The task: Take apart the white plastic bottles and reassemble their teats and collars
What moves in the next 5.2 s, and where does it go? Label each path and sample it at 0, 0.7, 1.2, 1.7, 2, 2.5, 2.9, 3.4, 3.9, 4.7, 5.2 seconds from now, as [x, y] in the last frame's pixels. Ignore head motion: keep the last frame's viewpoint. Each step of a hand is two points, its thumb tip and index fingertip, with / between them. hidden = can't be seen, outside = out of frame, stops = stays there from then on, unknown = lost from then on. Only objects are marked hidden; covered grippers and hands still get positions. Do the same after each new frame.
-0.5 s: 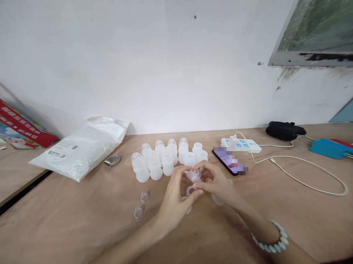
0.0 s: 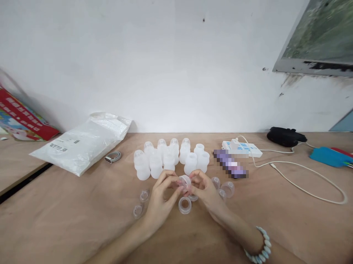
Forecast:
white plastic bottle: [185, 153] [185, 153] [185, 153] [185, 153] [185, 153] [185, 153] [185, 153] [185, 153] [185, 153] [186, 138] [180, 214]
translucent screw collar: [185, 183] [184, 188] [181, 188] [182, 188] [186, 192] [196, 176] [193, 182] [203, 192] [197, 203] stops
translucent screw collar: hidden hidden hidden hidden hidden hidden hidden hidden hidden [193, 129] [187, 206]
clear silicone teat: [188, 185] [188, 187] [186, 188] [186, 189] [182, 189] [168, 170] [157, 205] [153, 204] [149, 204] stops
clear dome cap: [185, 142] [185, 142] [185, 142] [185, 142] [185, 142] [185, 142] [185, 142] [185, 142] [185, 142] [197, 126] [191, 203]
left hand: [182, 185]/[183, 185] [186, 189]/[188, 188] [182, 187]/[182, 189] [181, 188]/[185, 195] [184, 193]/[185, 198] [161, 167]/[162, 172] [150, 202]/[153, 208] [157, 193]/[166, 191] [194, 224]/[196, 199] [192, 210]/[197, 185] [185, 218]/[188, 212]
right hand: [185, 186]/[190, 180] [188, 186]/[189, 190] [184, 191]/[181, 183] [184, 195]/[179, 185] [178, 201]/[185, 190] [191, 182]/[198, 177] [194, 190]/[189, 182] [203, 202]/[203, 191] [206, 160]/[205, 157] [191, 134]/[194, 128] [180, 200]/[190, 205]

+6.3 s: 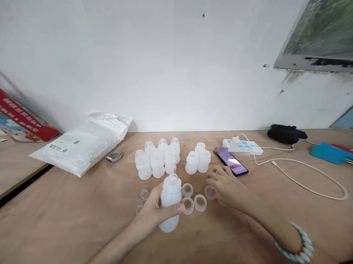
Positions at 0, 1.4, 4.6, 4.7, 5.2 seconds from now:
white plastic bottle: [170, 209] [183, 209] [190, 150] stops
translucent screw collar: [172, 185] [192, 189] [218, 197] [194, 184] [182, 184]
clear silicone teat: [174, 177] [195, 184] [226, 192] [199, 181] [188, 185]
left hand: [188, 204]/[181, 194] [198, 226]/[197, 207] [186, 184]/[193, 175] [184, 183]/[191, 175] [188, 189]/[184, 183]
right hand: [216, 192]/[210, 189] [190, 202]/[188, 180] [211, 213]/[208, 194] [188, 196]/[191, 183] [187, 185]/[189, 187]

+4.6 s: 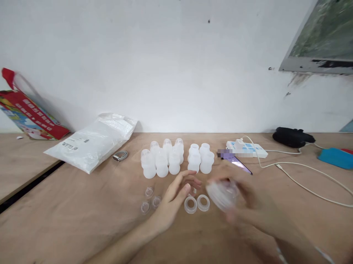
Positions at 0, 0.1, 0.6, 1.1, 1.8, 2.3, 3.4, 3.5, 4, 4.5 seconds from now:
white plastic bottle: [180, 151] [180, 151] [180, 151] [180, 151] [180, 151] [180, 151] [180, 151] [180, 151] [178, 151] [183, 141]
translucent screw collar: [222, 195] [198, 183] [186, 183] [187, 188] [187, 190] [188, 192] [203, 188] stops
clear silicone teat: [229, 191] [203, 180] [191, 184] [192, 188] [191, 191] [184, 190] [136, 197] [137, 199] stops
clear dome cap: [179, 142] [179, 142] [179, 142] [179, 142] [179, 142] [179, 142] [179, 142] [179, 142] [179, 141] [191, 129]
left hand: [190, 182]/[197, 174] [188, 181]/[195, 174] [192, 188]/[188, 182] [192, 187]/[195, 191] [188, 191]/[187, 195] [183, 190]/[184, 196] [136, 194]/[131, 200] [135, 194]/[131, 199] [140, 174]/[141, 177] [155, 170]/[159, 171]
right hand: [215, 210]/[212, 192] [192, 194]/[195, 181] [191, 184]/[193, 186] [192, 186]/[197, 189] [185, 202]/[181, 189] [190, 198]/[183, 187] [204, 187]/[196, 188] [202, 182]/[196, 181] [177, 150]/[174, 143] [190, 133]/[186, 126]

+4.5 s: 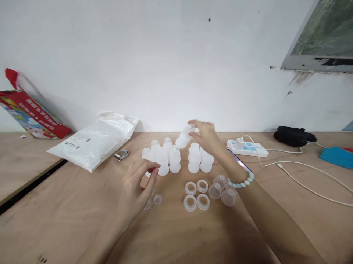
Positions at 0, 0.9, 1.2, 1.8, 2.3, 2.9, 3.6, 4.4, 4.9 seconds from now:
white plastic bottle: [183, 140] [165, 222] [163, 212] [182, 183] [179, 212] [185, 193] [184, 151] [183, 155] [183, 154]
translucent screw collar: [188, 133] [171, 209] [167, 197] [187, 171] [186, 185] [189, 180] [217, 155] [213, 157] [205, 161]
clear silicone teat: hidden [173, 205] [167, 193] [189, 167] [191, 178] [194, 175] [222, 154] [217, 157] [209, 162]
clear dome cap: [191, 128] [255, 150] [225, 172] hidden hidden hidden [227, 175] stops
left hand: [156, 168]/[160, 170] [175, 226]/[173, 219] [179, 212]/[171, 209] [192, 187]/[182, 168] [197, 220]/[191, 184] [194, 200]/[184, 181] [184, 131]/[186, 128] [191, 151]/[187, 146] [200, 159]/[198, 167]
right hand: [190, 133]/[186, 126] [249, 142]/[250, 152] [228, 172]/[220, 169] [177, 180]/[184, 174] [197, 199]/[180, 157] [192, 184]/[191, 169] [215, 163]/[210, 150] [210, 164]/[204, 153] [201, 171]/[198, 157]

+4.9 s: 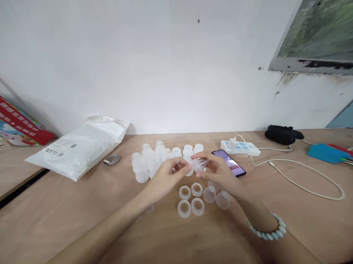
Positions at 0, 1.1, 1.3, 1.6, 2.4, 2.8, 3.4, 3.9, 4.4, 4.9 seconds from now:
white plastic bottle: [165, 168] [165, 168] [165, 168] [165, 168] [165, 168] [165, 168] [167, 191] [152, 214] [168, 199] [177, 196]
translucent screw collar: [196, 166] [177, 189] [177, 188] [186, 187] [192, 197] stops
translucent screw collar: hidden hidden hidden hidden hidden hidden [175, 184] [156, 198] [171, 189] [182, 188]
clear silicone teat: [202, 165] [181, 190] [182, 189] [175, 189] [150, 196] stops
clear silicone teat: hidden hidden hidden hidden hidden hidden hidden [157, 192] [172, 184] [185, 184]
clear dome cap: [167, 153] [167, 153] [167, 153] [167, 153] [167, 153] [167, 153] [179, 180] [236, 149] [221, 180] hidden
left hand: [192, 163]/[191, 171] [183, 186]/[182, 193] [180, 191]/[178, 195] [175, 188]/[171, 192] [142, 191]/[145, 198] [141, 187]/[147, 192] [178, 192]/[176, 183] [166, 212]/[160, 211] [183, 203]/[176, 196] [192, 206]/[186, 194]
right hand: [194, 176]/[191, 160] [180, 190]/[170, 182] [174, 200]/[171, 186] [186, 198]/[182, 182] [197, 199]/[186, 193] [179, 161]/[174, 157] [169, 188]/[172, 180] [231, 155]/[231, 149] [225, 184]/[217, 177] [178, 198]/[180, 184]

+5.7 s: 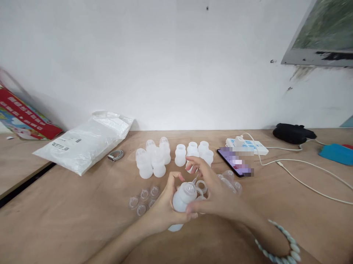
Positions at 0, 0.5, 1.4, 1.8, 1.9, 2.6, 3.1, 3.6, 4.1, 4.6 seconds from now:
white plastic bottle: [181, 206] [179, 199] [183, 193] [181, 164] stops
translucent screw collar: [188, 191] [185, 189] [211, 174] [204, 174] [205, 174] [194, 175] [187, 177] [188, 187] [192, 190] [201, 182]
clear silicone teat: [191, 187] [188, 184] [216, 171] [210, 171] [211, 172] [198, 172] [193, 177] [193, 186] [188, 186] [168, 184]
left hand: [195, 214]/[184, 184] [190, 209]/[179, 185] [190, 191]/[189, 178] [186, 168]/[183, 161] [186, 167]/[183, 159] [191, 175]/[191, 173] [192, 177]/[195, 180] [193, 186]/[195, 188] [185, 186]/[187, 191] [162, 177]/[164, 184]
right hand: [185, 206]/[186, 161] [185, 205]/[187, 180] [208, 186]/[203, 170] [203, 184]/[197, 167] [203, 184]/[197, 167] [193, 183]/[198, 170] [188, 184]/[192, 184] [189, 197]/[193, 190] [195, 194]/[186, 190] [205, 186]/[198, 184]

